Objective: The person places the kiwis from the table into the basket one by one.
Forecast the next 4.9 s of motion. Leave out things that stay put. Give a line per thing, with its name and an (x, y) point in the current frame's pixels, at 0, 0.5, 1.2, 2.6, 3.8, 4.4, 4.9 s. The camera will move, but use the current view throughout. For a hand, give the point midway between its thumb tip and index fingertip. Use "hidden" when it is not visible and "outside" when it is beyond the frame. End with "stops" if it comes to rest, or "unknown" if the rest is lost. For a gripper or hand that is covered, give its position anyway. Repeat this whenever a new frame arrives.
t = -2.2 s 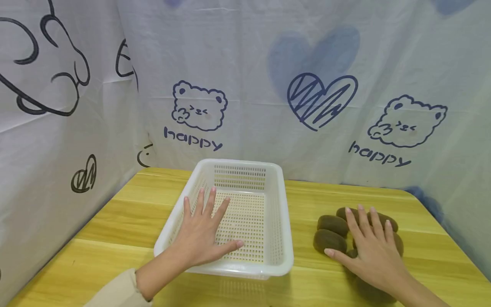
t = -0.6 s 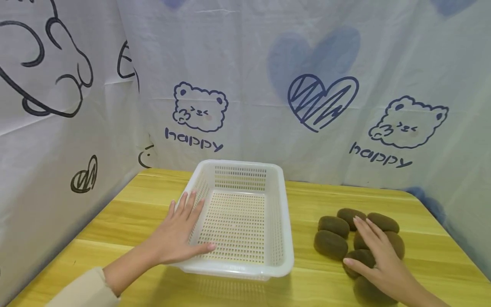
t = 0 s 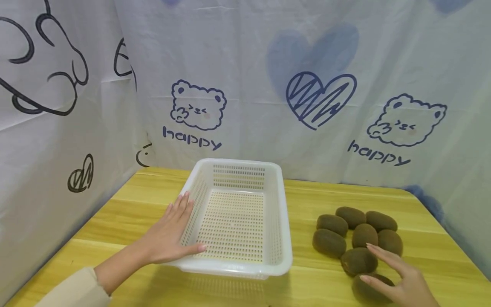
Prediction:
brown kiwi: (372, 289) (372, 289) (374, 289) (360, 258) (307, 212) (267, 213) (237, 235)
left hand: (201, 218) (199, 221) (199, 225) (198, 224) (192, 222) (186, 226) (185, 227)
right hand: (356, 254) (361, 271) (364, 277) (352, 252) (301, 208) (265, 209) (237, 231)

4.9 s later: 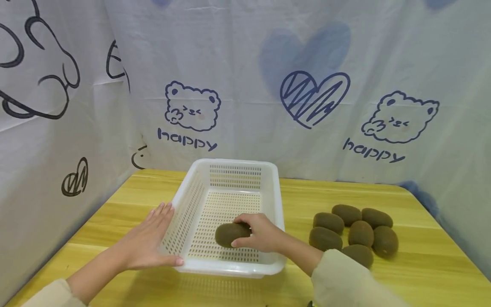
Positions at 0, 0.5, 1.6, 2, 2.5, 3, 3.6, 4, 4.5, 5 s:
brown kiwi: (232, 235) (227, 254) stops
brown kiwi: (357, 257) (357, 257) (357, 257) (357, 257) (357, 257) (357, 257) (352, 261) (350, 264) (349, 262) (347, 241)
right hand: (232, 231) (229, 250) (259, 221) (291, 223) (319, 236) (341, 246) (346, 253) (344, 258) (343, 255) (340, 236)

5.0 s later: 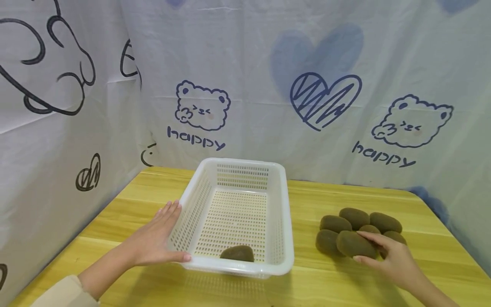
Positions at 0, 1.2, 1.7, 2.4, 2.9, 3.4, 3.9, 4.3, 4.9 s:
brown kiwi: (356, 245) (296, 213) (263, 215) (243, 226) (244, 238) stops
right hand: (347, 240) (292, 210) (260, 211) (240, 224) (244, 235) (241, 218) (254, 209) (275, 208) (299, 217)

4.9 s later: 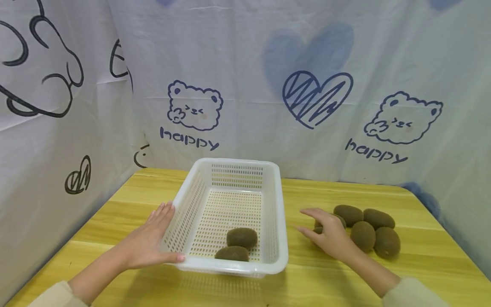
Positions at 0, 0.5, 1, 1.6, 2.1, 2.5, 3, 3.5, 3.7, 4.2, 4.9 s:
brown kiwi: (329, 240) (329, 240) (325, 239) (325, 239) (322, 241) (317, 231) (309, 213) (297, 201) (289, 197) (258, 200) (243, 211)
right hand: (294, 216) (309, 224) (317, 231) (318, 235) (317, 236) (312, 226) (305, 209) (295, 198) (286, 195) (257, 197) (241, 207)

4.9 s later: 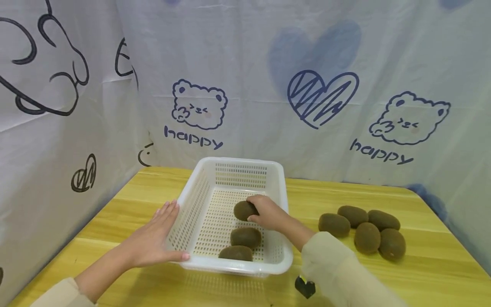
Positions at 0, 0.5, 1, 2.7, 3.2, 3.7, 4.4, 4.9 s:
brown kiwi: (247, 211) (251, 219) stops
brown kiwi: (335, 224) (335, 224) (335, 224) (335, 224) (335, 224) (335, 224) (330, 225) (324, 226)
right hand: (245, 207) (250, 217) (244, 204) (305, 206) (315, 209) (321, 214) (324, 217) (319, 221)

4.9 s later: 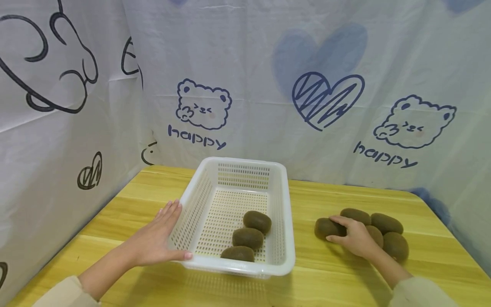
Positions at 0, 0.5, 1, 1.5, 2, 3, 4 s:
brown kiwi: (330, 229) (327, 231) (326, 228) (323, 213) (313, 201) (256, 211) (212, 245)
right hand: (322, 223) (320, 227) (320, 224) (318, 210) (309, 200) (254, 208) (212, 238)

